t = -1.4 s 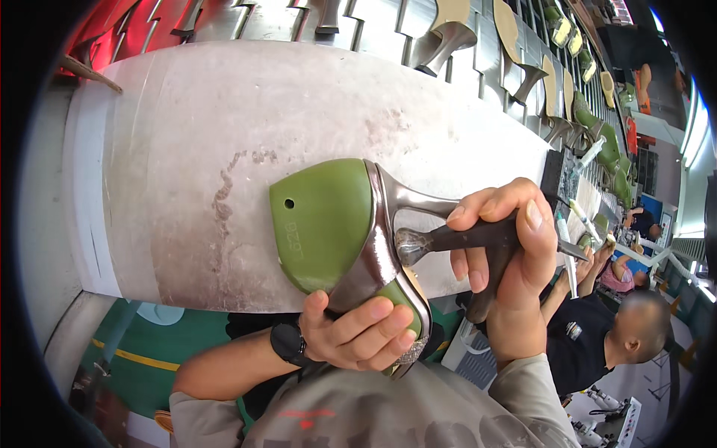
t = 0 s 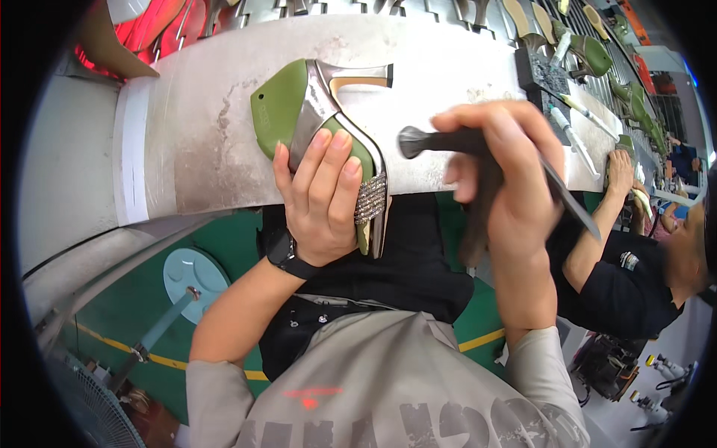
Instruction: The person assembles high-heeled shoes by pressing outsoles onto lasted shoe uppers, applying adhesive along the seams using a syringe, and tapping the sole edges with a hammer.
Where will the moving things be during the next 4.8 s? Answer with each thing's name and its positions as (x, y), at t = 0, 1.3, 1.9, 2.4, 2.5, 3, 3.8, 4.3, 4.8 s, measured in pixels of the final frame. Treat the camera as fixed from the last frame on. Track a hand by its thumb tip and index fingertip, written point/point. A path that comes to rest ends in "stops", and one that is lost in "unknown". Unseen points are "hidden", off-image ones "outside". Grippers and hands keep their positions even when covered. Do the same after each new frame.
green-lasted metallic high-heeled shoe: (327, 140) (329, 237) (325, 229) (326, 231) (326, 232) (326, 229) (326, 231) (321, 231) (342, 257)
cobbler's hammer: (487, 157) (462, 124) stops
green-tipped adhesive syringe: (572, 139) (423, 298) (396, 267) (398, 264) (398, 265) (404, 268) (409, 280) (459, 273) (552, 172)
left hand: (381, 190)/(353, 158) (277, 154)/(355, 188) (271, 152)/(351, 179) (272, 154)/(354, 182) (272, 154)/(354, 182) (270, 154)/(354, 180) (264, 156)/(353, 180) (263, 162)/(348, 172) (344, 210)/(364, 205)
right hand: (501, 113)/(467, 120) (415, 375)/(417, 307) (399, 354)/(387, 302) (405, 345)/(391, 303) (405, 345)/(394, 304) (406, 347)/(401, 308) (413, 363)/(411, 322) (498, 371)/(467, 307) (584, 229)/(550, 176)

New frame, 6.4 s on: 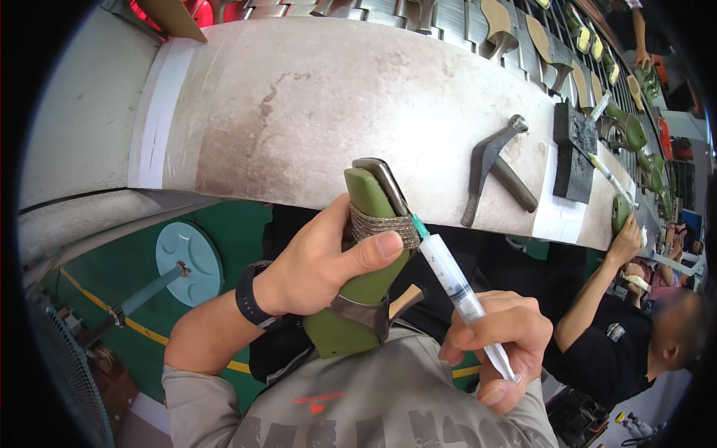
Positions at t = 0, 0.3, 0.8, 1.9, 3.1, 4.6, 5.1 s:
green-lasted metallic high-heeled shoe: (364, 269) (364, 270) (362, 283) (113, 131) hidden (95, 135) (95, 135)
green-tipped adhesive syringe: (462, 295) (464, 298) (605, 218) (598, 193) stops
green-lasted shoe upper with rhinestone strap: hidden hidden hidden hidden (611, 155) outside (316, 104)
tan outsole with metallic heel: hidden hidden hidden hidden (615, 126) outside (457, 78)
left hand: (404, 233)/(397, 219) (399, 234)/(395, 220) (326, 194)/(378, 211) (90, 160)/(106, 134) (400, 110)/(388, 67) outside (329, 171)/(267, 110)
right hand: (472, 396)/(460, 331) (479, 399)/(463, 332) (632, 236)/(610, 206) (296, 259)/(293, 193) (615, 135)/(614, 137) outside (450, 56)/(433, 62)

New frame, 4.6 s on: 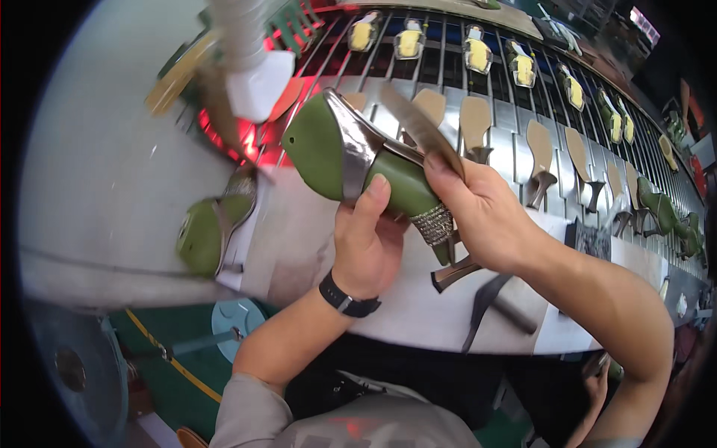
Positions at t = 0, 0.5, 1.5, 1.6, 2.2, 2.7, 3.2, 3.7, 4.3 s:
green-lasted shoe upper with rhinestone strap: (364, 168) (380, 261) (347, 293) (338, 295) (377, 315) (388, 339) (371, 366) (373, 361) (388, 351)
tan outsole with metallic heel: (437, 157) (489, 222) (486, 243) (482, 241) (473, 360) (415, 381) (385, 401) (387, 399) (432, 370)
left hand: (364, 176)/(394, 154) (385, 301)/(349, 254) (335, 257)/(336, 219) (321, 253)/(331, 211) (358, 276)/(404, 210) (364, 345)/(440, 285) (367, 447)/(430, 324) (377, 406)/(427, 324) (384, 288)/(473, 269)
right hand: (428, 163)/(421, 178) (483, 205)/(472, 207) (481, 254)/(483, 253) (478, 262)/(485, 256) (459, 371)/(455, 355) (404, 399)/(391, 395) (381, 409)/(375, 407) (386, 408)/(378, 409) (442, 372)/(419, 346)

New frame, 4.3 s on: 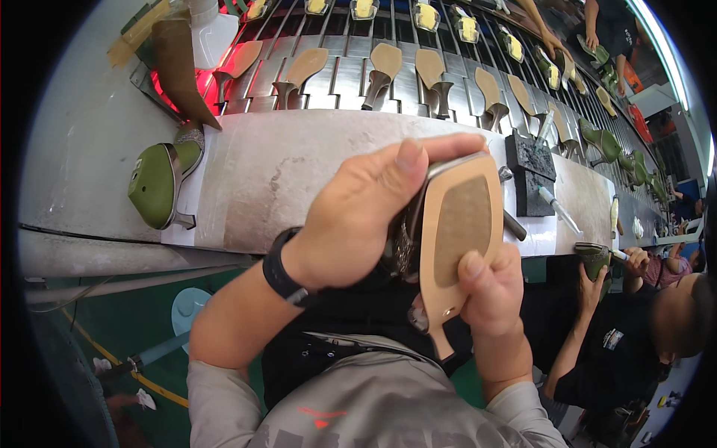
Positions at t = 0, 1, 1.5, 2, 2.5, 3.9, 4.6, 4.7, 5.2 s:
green-lasted shoe upper with rhinestone strap: (412, 230) (390, 186) (333, 243) (331, 195) (350, 185) (350, 174) (339, 168) stops
tan outsole with metallic heel: (457, 246) (418, 254) (320, 298) (322, 246) (358, 236) (346, 221) (343, 211) stops
left hand: (418, 130)/(469, 142) (376, 200)/(415, 152) (282, 245)/(292, 222) (292, 231)/(272, 200) (323, 233)/(321, 206) (300, 225)/(282, 175) (327, 211)/(320, 198) (329, 213)/(322, 202) (329, 206)/(322, 195)
right hand: (465, 251)/(425, 245) (439, 263)/(426, 285) (337, 315)/(357, 321) (340, 250)/(363, 247) (361, 238)/(372, 229) (361, 222)/(374, 219) (389, 206)/(385, 167) (384, 204)/(378, 166) (376, 200)/(382, 174)

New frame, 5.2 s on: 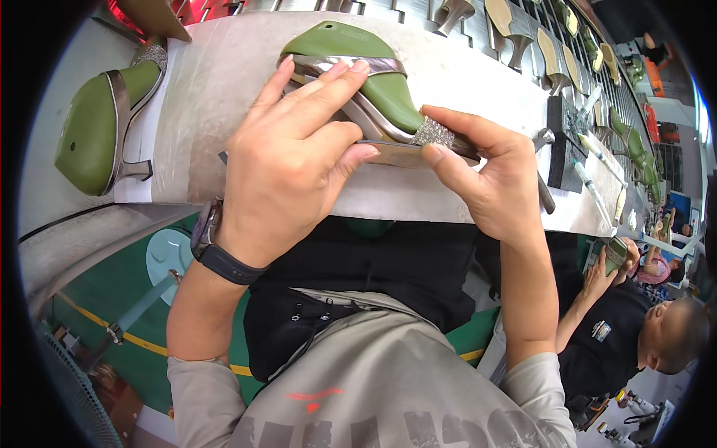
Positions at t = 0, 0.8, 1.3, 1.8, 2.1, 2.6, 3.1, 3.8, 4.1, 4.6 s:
green-lasted shoe upper with rhinestone strap: (370, 90) (378, 64) (404, 152) (395, 158) (384, 164) (386, 152) (392, 150) (403, 160) stops
tan outsole with metallic heel: (370, 152) (357, 110) (455, 133) (447, 134) (438, 162) (420, 164) (421, 163) (449, 156) (455, 152) (454, 152)
left hand: (354, 149)/(347, 131) (360, 189)/(356, 169) (422, 49)/(425, 38) (419, 52)/(419, 35) (429, 84)/(442, 62) (407, 11)/(442, 83) (415, 14)/(440, 86) (452, 44)/(442, 63) (461, 42)/(446, 60) (464, 43)/(443, 57)
right hand: (425, 148)/(430, 112) (417, 114)/(443, 114) (432, 200)/(461, 130) (428, 192)/(431, 132) (425, 185)/(464, 96) (449, 162)/(449, 116) (443, 163)/(443, 114) (459, 92)/(490, 99) (457, 86)/(480, 95) (444, 100)/(453, 71)

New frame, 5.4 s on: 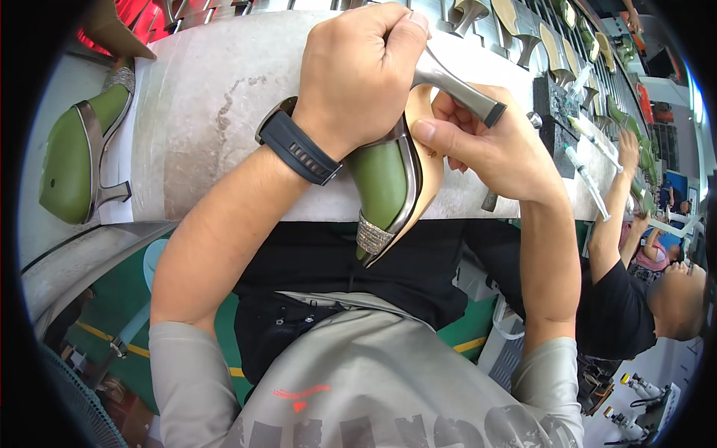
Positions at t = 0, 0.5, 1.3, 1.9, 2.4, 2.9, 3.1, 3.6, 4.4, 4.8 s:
cobbler's hammer: (493, 196) (493, 196) (493, 196) (493, 196) (493, 196) (493, 196) (493, 196) (513, 158) (549, 127) (555, 76)
green-lasted shoe upper with rhinestone strap: (381, 170) (384, 174) (369, 137) (346, 132) (372, 122) (384, 119) (413, 116) (415, 126) (423, 134) (433, 131)
tan outsole with metallic heel: (427, 157) (428, 159) (374, 174) (365, 181) (391, 164) (409, 149) (428, 150) (430, 156) (442, 155) (449, 149)
left hand: (424, 22)/(416, 37) (423, 19)/(413, 38) (363, 201)/(352, 123) (363, 196)/(347, 141) (357, 197)/(392, 114) (388, 211)/(400, 128) (410, 183)/(401, 108) (404, 161)/(399, 116) (420, 165)/(442, 66) (424, 161)/(448, 63)
right hand: (414, 127)/(442, 134) (404, 113)/(438, 131) (368, 192)/(388, 118) (386, 171)/(391, 127) (399, 164)/(400, 94) (409, 150)/(404, 80) (449, 143)/(474, 74) (513, 171)/(515, 131) (517, 125)/(495, 112) (514, 77)/(497, 66)

